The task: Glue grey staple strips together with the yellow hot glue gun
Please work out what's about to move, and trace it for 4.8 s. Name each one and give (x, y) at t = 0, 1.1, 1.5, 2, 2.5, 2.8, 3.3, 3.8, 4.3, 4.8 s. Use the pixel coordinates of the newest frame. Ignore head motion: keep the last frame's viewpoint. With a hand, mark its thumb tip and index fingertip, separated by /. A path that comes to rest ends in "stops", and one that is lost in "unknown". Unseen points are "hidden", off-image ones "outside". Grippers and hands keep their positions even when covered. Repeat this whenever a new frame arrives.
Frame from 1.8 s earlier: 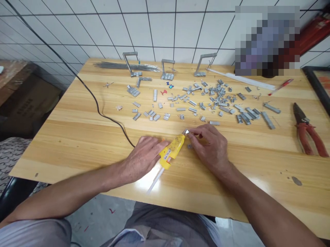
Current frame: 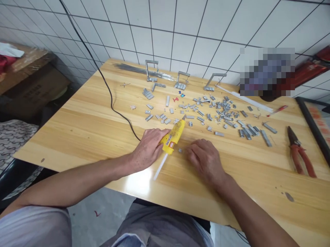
yellow hot glue gun: (173, 137) (171, 133) (166, 134) (168, 135) (170, 137) (171, 138) (173, 142) (175, 145) (173, 138) (173, 141)
right hand: (189, 149)/(187, 154) (191, 96)/(187, 97) (273, 122)/(273, 122) unknown

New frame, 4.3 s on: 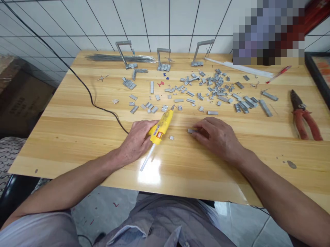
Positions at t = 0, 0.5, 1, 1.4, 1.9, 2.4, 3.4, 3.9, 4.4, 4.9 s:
yellow hot glue gun: (161, 126) (163, 129) (164, 131) (164, 131) (164, 132) (164, 131) (163, 131) (164, 132) (188, 151) (193, 148)
left hand: (154, 133)/(159, 124) (154, 135)/(161, 127) (154, 136)/(162, 128) (153, 137)/(162, 128) (152, 136)/(161, 128) (153, 136)/(161, 128) (154, 136)/(161, 127) (153, 136)/(162, 128) (172, 146)/(184, 142) (178, 143)/(189, 138)
right hand: (193, 131)/(195, 130) (200, 126)/(199, 130) (204, 121)/(202, 127) (205, 121)/(199, 121) (205, 121)/(203, 120) (206, 121)/(208, 131) (210, 118)/(204, 117) (215, 113)/(209, 117) (248, 101)/(242, 109) (242, 111)/(236, 117)

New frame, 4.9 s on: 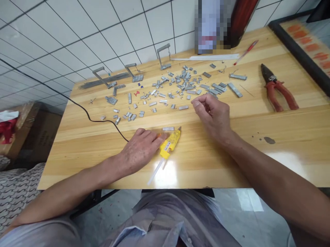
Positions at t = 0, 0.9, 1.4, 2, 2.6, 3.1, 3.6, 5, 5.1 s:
yellow hot glue gun: (170, 143) (134, 142) (140, 124) (139, 130) (139, 127) (145, 130) (146, 131) (151, 145) (151, 145)
left hand: (155, 141)/(166, 135) (121, 146)/(131, 137) (136, 129)/(137, 121) (136, 136)/(140, 126) (136, 132)/(140, 124) (140, 135)/(142, 128) (140, 134)/(144, 129) (139, 145)/(149, 136) (140, 146)/(149, 137)
right hand: (194, 101)/(194, 108) (190, 110)/(186, 112) (182, 118)/(181, 115) (170, 129)/(167, 126) (169, 130)/(165, 127) (168, 127)/(165, 127) (168, 130)/(163, 128) (170, 127)/(171, 128) (170, 127)/(171, 128)

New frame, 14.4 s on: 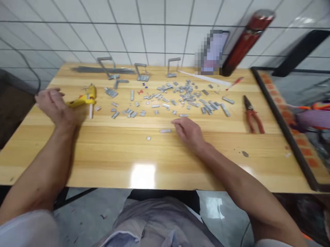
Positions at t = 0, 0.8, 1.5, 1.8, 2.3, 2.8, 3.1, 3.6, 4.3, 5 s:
long grey staple strip: (166, 130) (160, 132) (158, 137) (158, 137) (157, 138) (157, 137) (158, 137) (161, 134) (154, 139) (154, 137)
short grey staple piece: (149, 138) (149, 138) (152, 139) (153, 140) (155, 140) (155, 139) (155, 139) (152, 138) (155, 140) (155, 138)
left hand: (55, 88)/(59, 101) (142, 142)/(135, 139) (146, 139)/(147, 139) (147, 139)/(149, 138) (150, 138)/(149, 139) (151, 138)/(150, 139) (150, 138)/(151, 138) (147, 138)/(147, 138) (151, 139)/(149, 141) (152, 142)/(151, 137)
right hand: (172, 125)/(165, 124) (159, 135)/(157, 131) (156, 137)/(156, 137) (156, 137)/(156, 137) (156, 137)/(155, 138) (156, 137)/(155, 138) (156, 137)/(156, 138) (161, 134)/(158, 132) (154, 138)/(153, 137) (155, 138)/(152, 136)

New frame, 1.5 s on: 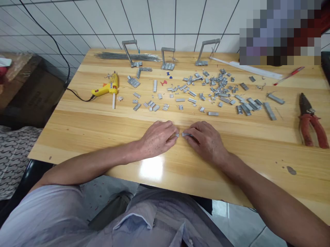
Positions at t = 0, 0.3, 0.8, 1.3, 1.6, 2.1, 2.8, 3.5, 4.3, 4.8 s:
short grey staple piece: (177, 135) (178, 136) (179, 136) (180, 136) (180, 136) (178, 134) (182, 137) (182, 135) (183, 136) (184, 137)
left hand: (174, 135)/(174, 135) (175, 136)/(176, 135) (178, 135)/(176, 136) (179, 135)/(177, 135) (179, 136)/(178, 135) (175, 135)/(175, 135) (181, 138)/(179, 139) (184, 142)/(182, 135) (183, 139)/(183, 141) (183, 138)/(184, 142)
right hand: (186, 135)/(184, 134) (185, 135)/(184, 135) (185, 135)/(184, 136) (185, 135)/(184, 135) (186, 135)/(185, 136) (192, 133)/(190, 131) (185, 137)/(185, 136) (187, 138)/(184, 135) stops

